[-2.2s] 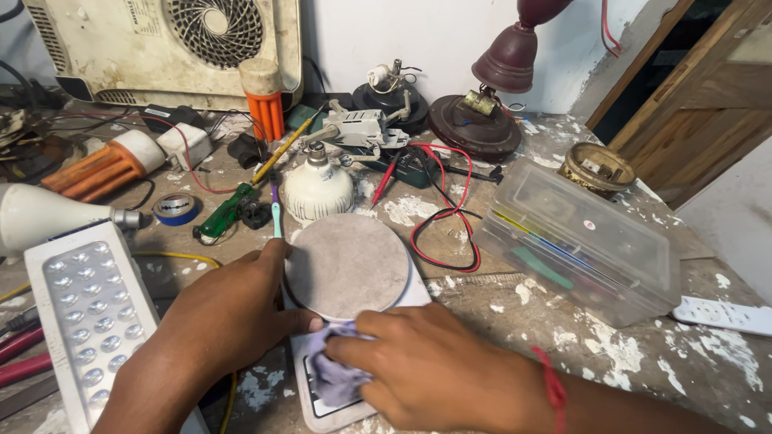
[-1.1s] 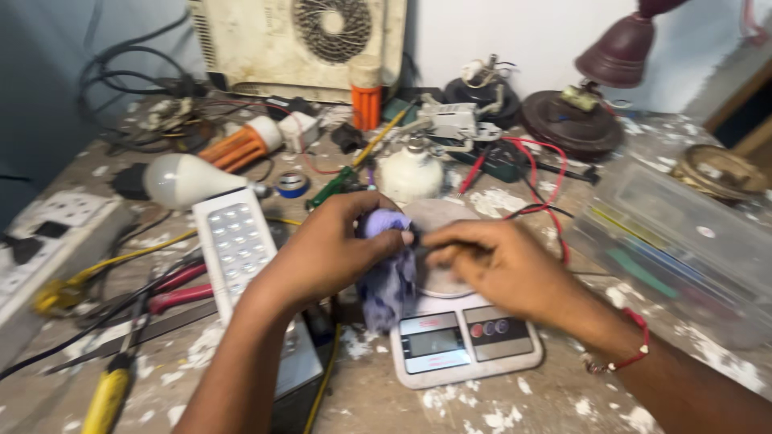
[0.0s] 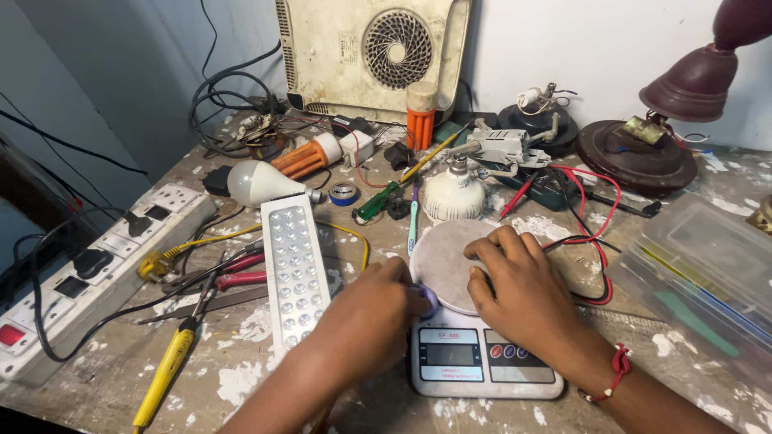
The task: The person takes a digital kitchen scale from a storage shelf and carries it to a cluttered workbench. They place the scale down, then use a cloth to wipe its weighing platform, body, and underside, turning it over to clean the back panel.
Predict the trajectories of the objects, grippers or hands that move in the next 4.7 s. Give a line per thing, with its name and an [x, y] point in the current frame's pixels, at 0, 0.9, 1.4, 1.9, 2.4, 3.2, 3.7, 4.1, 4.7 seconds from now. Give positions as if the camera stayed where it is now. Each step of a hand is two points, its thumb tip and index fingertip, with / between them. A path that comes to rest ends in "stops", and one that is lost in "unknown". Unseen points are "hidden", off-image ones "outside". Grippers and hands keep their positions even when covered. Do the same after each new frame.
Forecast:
white digital kitchen scale: [474, 307] [477, 311] [473, 311] [475, 314] [479, 316] [459, 333] stops
purple dotted cloth: [422, 300] [442, 318] [409, 278] [421, 300] [405, 297] [460, 280] [453, 291] [457, 293] [464, 294]
left hand: [403, 317]/[427, 309] [431, 346]/[444, 337] [400, 306]/[400, 303] [396, 324]/[427, 311] [409, 262]/[418, 263] [443, 222]/[463, 244] [453, 259]/[466, 262] [457, 260]/[465, 270] [451, 245]/[472, 245]
right hand: [474, 274]/[472, 255] [474, 279]/[472, 258] [475, 281]/[472, 262] [476, 281]/[474, 263] [476, 282]/[473, 261] [525, 234]/[516, 234] [507, 265]/[494, 262] [513, 259]/[496, 260] [489, 281]/[472, 242]

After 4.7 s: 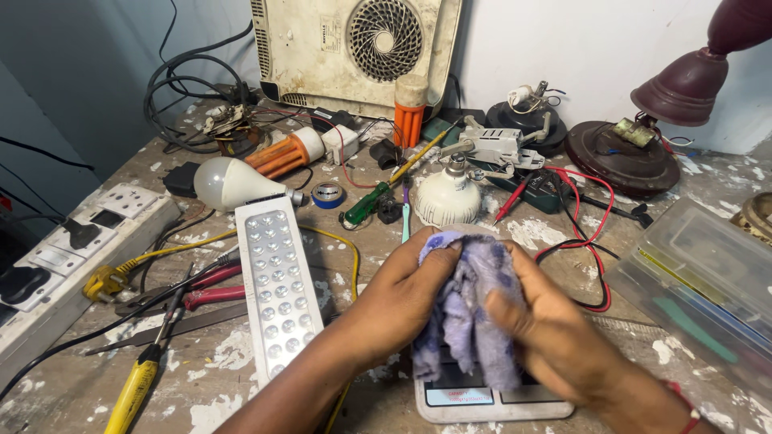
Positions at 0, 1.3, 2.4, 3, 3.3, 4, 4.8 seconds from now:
white digital kitchen scale: [482, 392] [477, 330] [497, 328] [501, 324] [511, 316] [506, 304] [534, 311]
purple dotted cloth: [467, 304] [472, 290] [535, 339] [537, 295] [546, 292] [539, 287] [504, 260]
left hand: [455, 252]/[474, 251] [417, 228]/[413, 245] [431, 250]/[410, 259] [420, 265]/[398, 246] [432, 262]/[423, 243] [465, 277]/[446, 239] [448, 278]/[423, 244]
right hand: [495, 290]/[472, 246] [499, 333]/[465, 293] [553, 352]/[522, 335] [534, 287]/[525, 263] [541, 276]/[537, 256] [553, 273]/[532, 237] [489, 275]/[487, 232]

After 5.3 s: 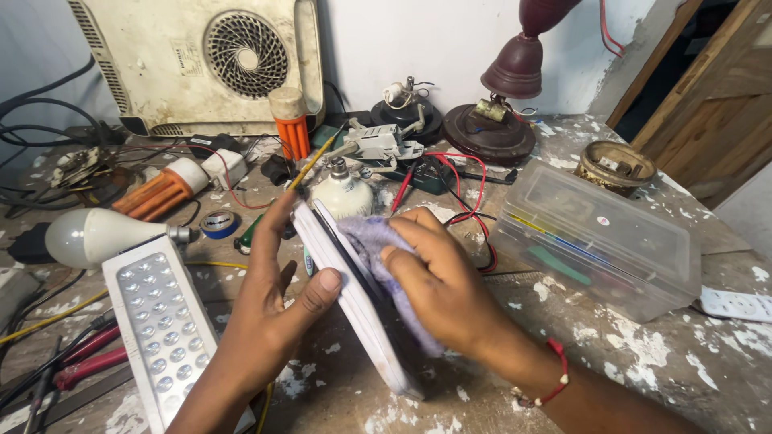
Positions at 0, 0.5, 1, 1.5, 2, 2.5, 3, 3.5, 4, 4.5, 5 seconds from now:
white digital kitchen scale: [356, 295] [362, 308] [347, 294] [346, 294] [341, 308] [345, 308] [338, 261] [330, 265] [329, 264] [344, 252] [311, 309]
purple dotted cloth: [384, 265] [330, 241] [392, 312] [391, 323] [378, 336] [416, 314] [437, 239] [352, 168] [341, 157] [381, 111] [264, 194]
left hand: [336, 277]/[290, 197] [343, 280]/[297, 196] [335, 280]/[302, 197] [329, 278]/[300, 199] [307, 266]/[294, 215] [307, 259]/[300, 239] [323, 270]/[293, 196] [332, 286]/[300, 201] [328, 287]/[299, 203] [330, 296]/[303, 207] [311, 287]/[293, 230]
right hand: [389, 246]/[376, 232] [358, 213]/[330, 197] [420, 305]/[384, 285] [409, 338]/[386, 307] [399, 358]/[370, 331] [423, 325]/[409, 299] [443, 254]/[428, 217] [386, 184]/[326, 183] [372, 187]/[327, 190] [404, 126]/[354, 118] [251, 252]/[250, 224]

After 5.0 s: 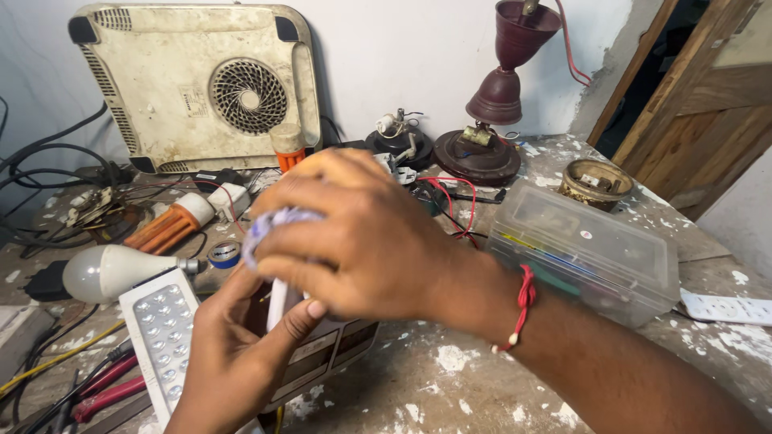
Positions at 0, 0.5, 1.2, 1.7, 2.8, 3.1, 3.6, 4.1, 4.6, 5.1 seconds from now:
white digital kitchen scale: [316, 332] [339, 270] [302, 284] [299, 272] [308, 276] [293, 278] [300, 267] [299, 262] [299, 275] [266, 271]
purple dotted cloth: [275, 229] [369, 180] [262, 183] [342, 227] [258, 197] [344, 225] [384, 298] [369, 250] [366, 275] [294, 282]
left hand: [315, 311]/[297, 258] [310, 295]/[294, 225] [255, 249]/[252, 209] [234, 247]/[229, 203] [247, 250]/[229, 210] [245, 248]/[227, 209] [244, 246]/[220, 207] [252, 251]/[229, 210] [248, 247]/[223, 207] [142, 246]/[177, 200]
right hand: [266, 280]/[264, 255] [352, 168]/[344, 160] [255, 211]/[255, 184] [345, 257]/[348, 224] [227, 199]/[238, 187] [339, 222]/[341, 197] [374, 297]/[393, 259] [371, 202]/[367, 198] [383, 206]/[373, 211] [270, 230]/[261, 178]

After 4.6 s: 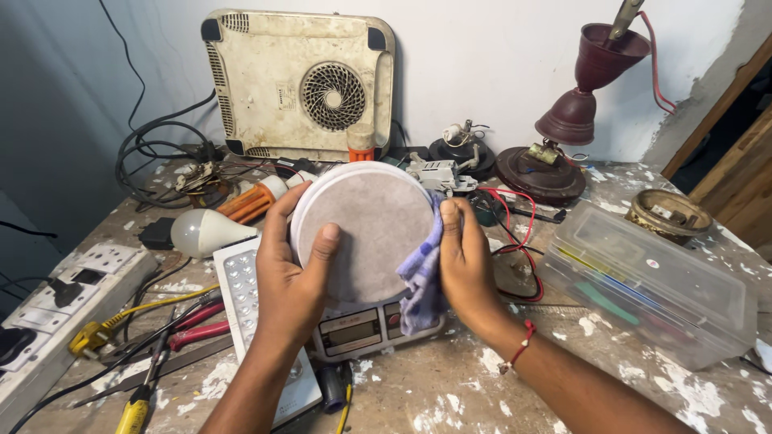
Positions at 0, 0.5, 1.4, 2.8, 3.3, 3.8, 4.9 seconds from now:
white digital kitchen scale: [368, 259] [339, 251] [354, 274] [328, 249] [354, 258] [488, 272] [369, 209]
purple dotted cloth: [422, 271] [366, 263] [321, 301] [355, 305] [425, 279] [601, 335] [407, 169]
left hand: [332, 227]/[312, 190] [250, 213]/[276, 180] [261, 217]/[290, 196] [226, 222]/[261, 208] [262, 215]/[294, 203] [370, 252]/[367, 226] [262, 207]/[298, 205]
right hand: [449, 210]/[436, 214] [352, 215]/[352, 169] [288, 242]/[290, 190] [342, 351]/[330, 304] [419, 230]/[406, 228] [536, 254]/[518, 269] [421, 200]/[396, 160]

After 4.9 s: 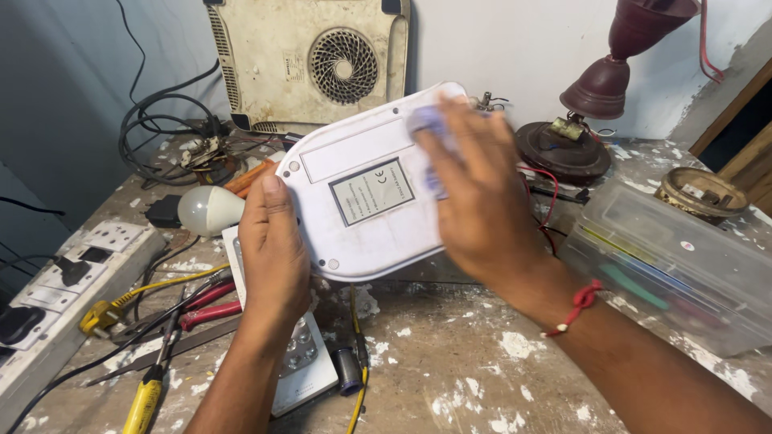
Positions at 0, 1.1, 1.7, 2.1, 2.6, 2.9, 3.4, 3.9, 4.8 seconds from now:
white digital kitchen scale: [386, 183] [381, 186] [389, 212] [426, 203] [390, 177] [385, 181] [412, 220] [409, 209] [394, 210]
purple dotted cloth: [428, 139] [438, 276] [427, 220] [302, 183] [329, 265] [452, 262] [440, 283] [473, 249] [487, 279]
left hand: [273, 180]/[310, 179] [276, 192]/[308, 188] [300, 199]/[325, 174] [296, 204]/[329, 188] [252, 198]/[282, 178] [257, 197]/[286, 175] [309, 203]/[332, 190] [295, 204]/[314, 193] [280, 211]/[304, 215]
right hand: [443, 173]/[417, 129] [428, 268]/[415, 212] [422, 137]/[424, 88] [320, 232]/[303, 170] [361, 299]/[336, 251] [468, 200]/[456, 146] [396, 181]/[376, 133] [489, 147]/[480, 97] [496, 202]/[472, 167]

